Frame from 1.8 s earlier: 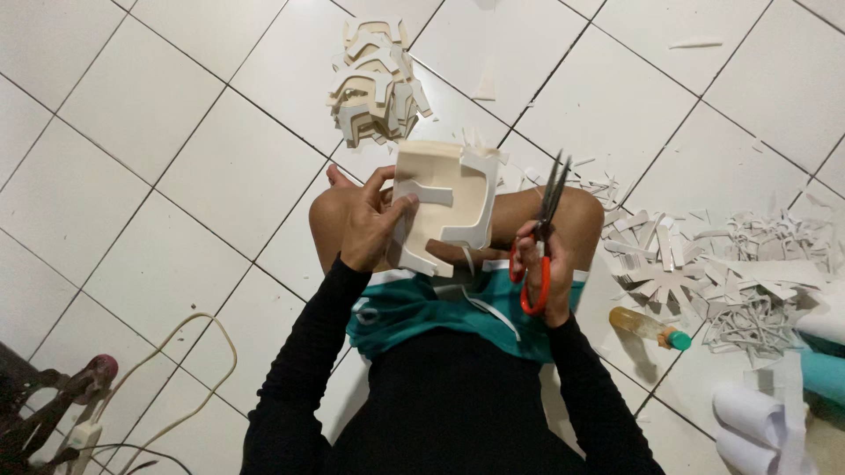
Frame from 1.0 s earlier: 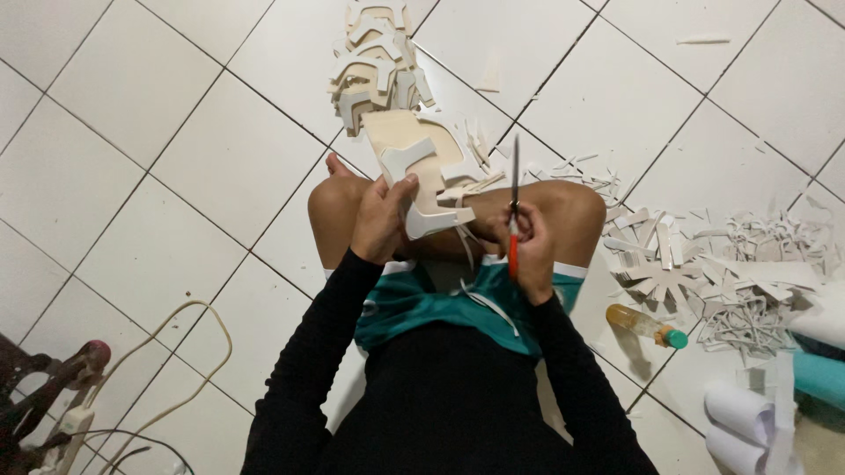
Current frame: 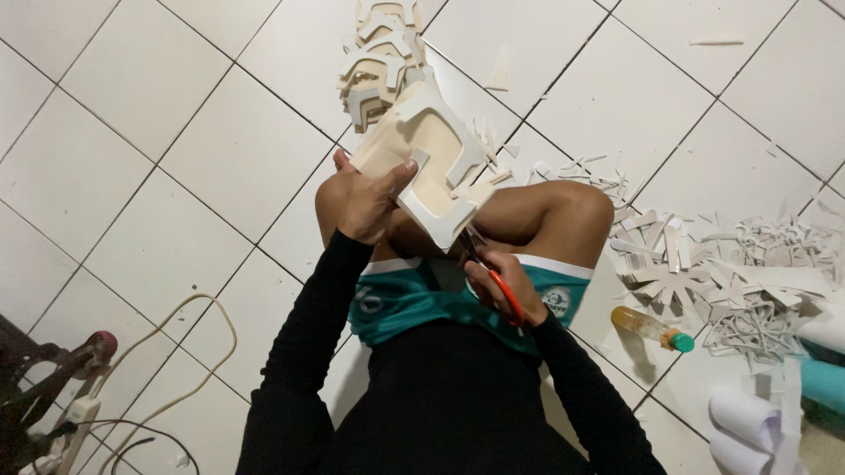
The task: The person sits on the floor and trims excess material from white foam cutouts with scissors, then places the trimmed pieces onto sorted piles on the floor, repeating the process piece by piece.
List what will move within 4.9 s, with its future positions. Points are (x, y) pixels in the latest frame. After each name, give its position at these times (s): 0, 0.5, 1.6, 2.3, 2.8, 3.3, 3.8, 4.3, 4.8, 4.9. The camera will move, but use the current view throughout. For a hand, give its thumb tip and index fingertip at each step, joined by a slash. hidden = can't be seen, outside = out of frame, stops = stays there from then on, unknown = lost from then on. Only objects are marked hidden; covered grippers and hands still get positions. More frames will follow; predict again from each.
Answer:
red-handled scissors: (481, 261) (476, 255) (477, 264) (470, 253) (469, 248) (473, 251) (530, 217) (505, 210) (479, 236) (480, 235)
white foam cutout with cream backing: (436, 129) (445, 157) (433, 197) (405, 132) (424, 142) (434, 151) (456, 219) (441, 179) (406, 163) (407, 166)
white foam cutout with cream backing: (429, 208) (483, 219) (436, 237) (457, 164) (471, 191) (462, 181) (452, 170) stops
left hand: (407, 165)/(392, 141) (439, 201)/(435, 184) (434, 205)/(424, 171) (420, 176)/(413, 162) (421, 183)/(415, 164) (424, 196)/(420, 169) (430, 218)/(437, 213) (464, 206)/(463, 208) (431, 185)/(432, 179) (434, 189)/(435, 186)
right hand: (467, 264)/(468, 273) (463, 243)/(456, 257) (467, 269)/(472, 281) (462, 253)/(450, 255) (467, 251)/(459, 271) (476, 255)/(466, 277) (497, 221)/(504, 211) (474, 217)/(488, 201) (478, 241)/(460, 243) (479, 240)/(461, 244)

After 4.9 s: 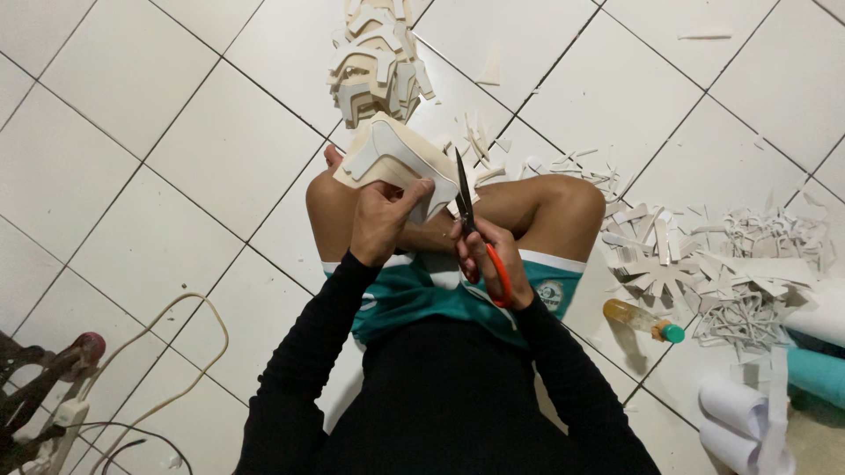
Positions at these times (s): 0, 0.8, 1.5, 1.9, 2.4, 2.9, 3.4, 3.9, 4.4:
red-handled scissors: (473, 230) (476, 242) (476, 242) (479, 242) (482, 249) (496, 241) (494, 245) (483, 256) (478, 256)
white foam cutout with cream backing: (399, 161) (425, 182) (438, 210) (431, 219) (416, 228) (412, 228) (411, 219) (379, 197) (393, 210)
left hand: (426, 184)/(427, 181) (435, 196)/(436, 190) (431, 183)/(433, 166) (439, 194)/(445, 177) (431, 218)/(435, 208) (424, 215)/(423, 200) (420, 209)/(415, 186) (419, 216)/(418, 206) (418, 220)/(418, 209)
right hand: (472, 235)/(454, 239) (469, 250)/(462, 258) (469, 242)/(460, 253) (476, 246)/(468, 262) (482, 257)/(470, 266) (480, 252)/(486, 254) (472, 260)/(493, 240) (463, 280)/(487, 247) (459, 277)/(482, 243)

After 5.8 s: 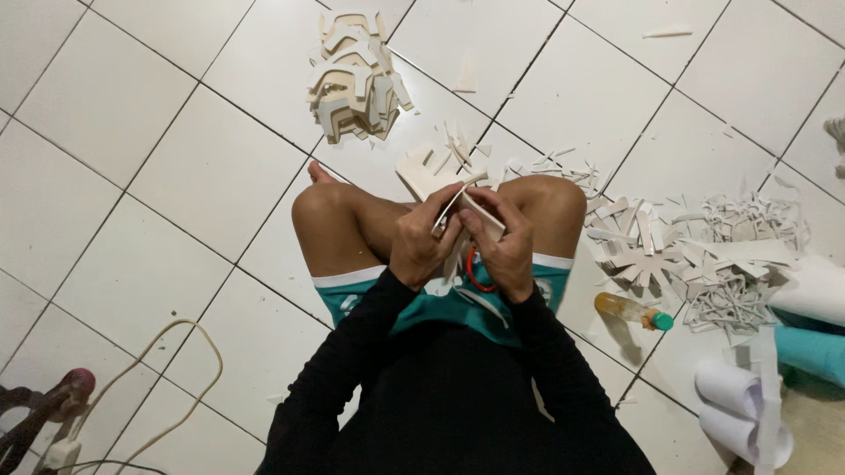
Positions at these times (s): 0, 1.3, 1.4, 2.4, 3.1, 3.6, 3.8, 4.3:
white foam cutout with cream backing: (462, 214) (442, 199) (452, 210) (444, 233) (454, 220) (456, 226) (459, 215) (460, 205)
left hand: (461, 213)/(458, 182) (443, 210)/(421, 178) (450, 208)/(443, 184) (449, 197)/(439, 192) (428, 208)/(430, 197) (437, 212)/(439, 196) (454, 227)/(451, 217) (450, 228)/(426, 178)
right hand: (468, 212)/(471, 194) (473, 202)/(466, 194) (459, 214)/(459, 196) (458, 221)/(442, 211) (468, 204)/(470, 204) (471, 196)/(493, 200) (476, 182)/(499, 186) (450, 203)/(457, 187)

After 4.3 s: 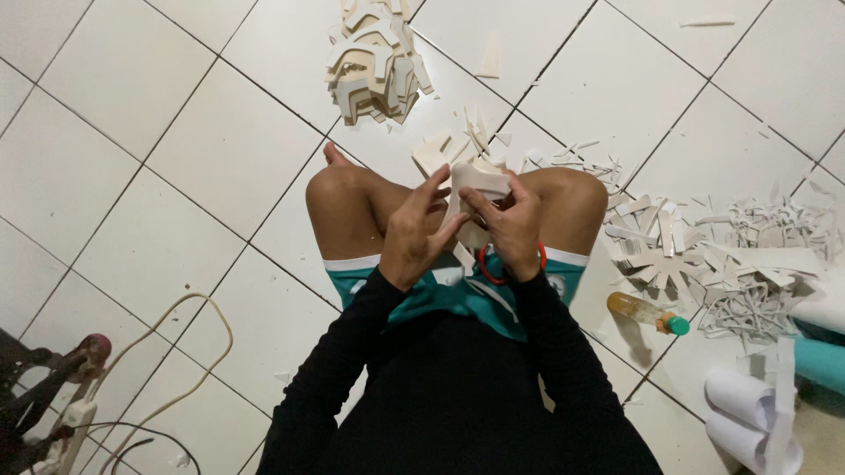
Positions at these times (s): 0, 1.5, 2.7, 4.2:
red-handled scissors: (502, 260) (502, 260) (496, 226) (460, 204)
white foam cutout with cream backing: (475, 195) (424, 161) hidden hidden
white foam cutout with cream backing: (438, 153) hidden (456, 175) (381, 157)
left hand: (464, 218)/(442, 166) (433, 205)/(428, 170) (455, 188)/(416, 165) (423, 151)/(430, 153)
right hand: (466, 193)/(474, 177) (446, 186)/(448, 169) (482, 275)/(497, 247) (455, 215)/(449, 215)

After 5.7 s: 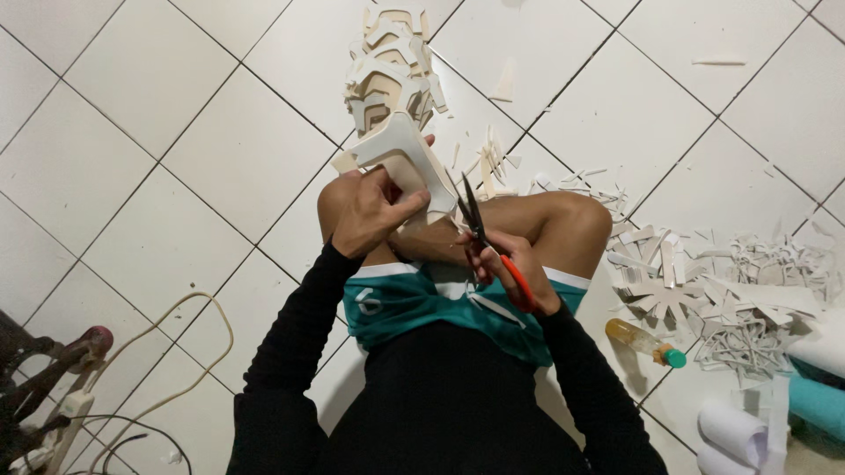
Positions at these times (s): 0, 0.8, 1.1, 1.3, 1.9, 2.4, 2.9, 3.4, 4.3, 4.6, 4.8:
red-handled scissors: (483, 244) (482, 241) (477, 242) (481, 243) (490, 246) (502, 250) (484, 262) stops
white foam cutout with cream backing: (403, 161) (434, 198) (432, 200) (448, 217) (427, 220) (414, 179) (499, 197) (497, 224) (466, 194) (453, 202) (459, 214)
left hand: (422, 197)/(423, 161) (449, 202)/(445, 198) (425, 176)/(428, 152) (436, 185)/(439, 164) (440, 203)/(443, 178) (381, 176)/(370, 167) (469, 225)/(452, 198) (480, 198)/(485, 191) (469, 201)/(431, 165) (473, 176)/(466, 177) (471, 178)/(470, 188)
right hand: (485, 248)/(461, 244) (478, 249)/(466, 260) (470, 253)/(462, 263) (476, 244)/(459, 248) (491, 256)/(474, 258) (494, 262)/(513, 238) (499, 197)/(500, 188) (503, 196)/(499, 195) (504, 187)/(502, 175) (488, 200)/(482, 188) (490, 205)/(475, 190)

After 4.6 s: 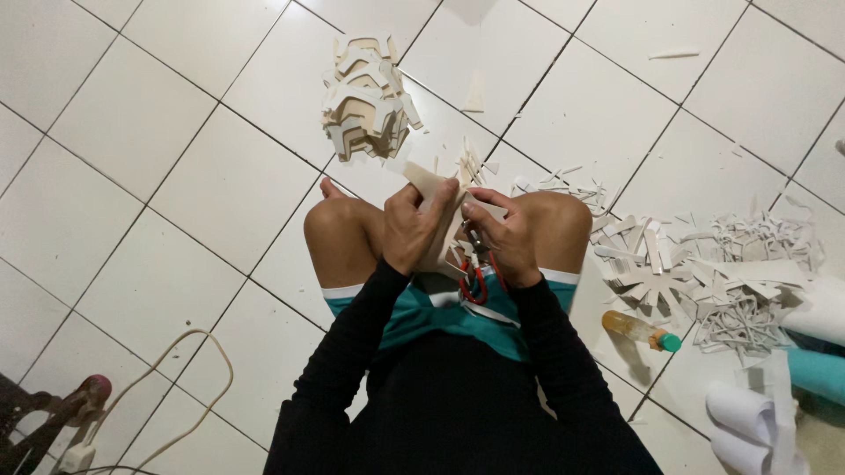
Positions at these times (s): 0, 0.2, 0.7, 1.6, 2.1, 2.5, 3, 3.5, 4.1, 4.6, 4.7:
white foam cutout with cream backing: (436, 211) (444, 223) (466, 206) (519, 149) (530, 105) stops
white foam cutout with cream backing: hidden hidden hidden hidden (365, 119) (456, 174) (480, 230) (445, 192) (451, 231) (453, 190) (460, 199)
left hand: (452, 184)/(447, 186) (451, 187)/(452, 197) (454, 201)/(449, 186) (478, 193)/(466, 183) (372, 125)/(392, 100) (447, 163)/(443, 144) (447, 196)/(458, 191) (450, 200)/(420, 165) (454, 184)/(440, 179) (437, 169)/(437, 164) (438, 170)/(441, 164)
right hand: (471, 207)/(465, 196) (474, 212)/(459, 199) (464, 210)/(461, 202) (500, 169)/(503, 170) (517, 113)/(549, 111) (446, 181)/(464, 152) (481, 175)/(461, 186) (471, 194)/(472, 184) (474, 210)/(463, 197) (445, 223)/(451, 203) (448, 231)/(449, 219)

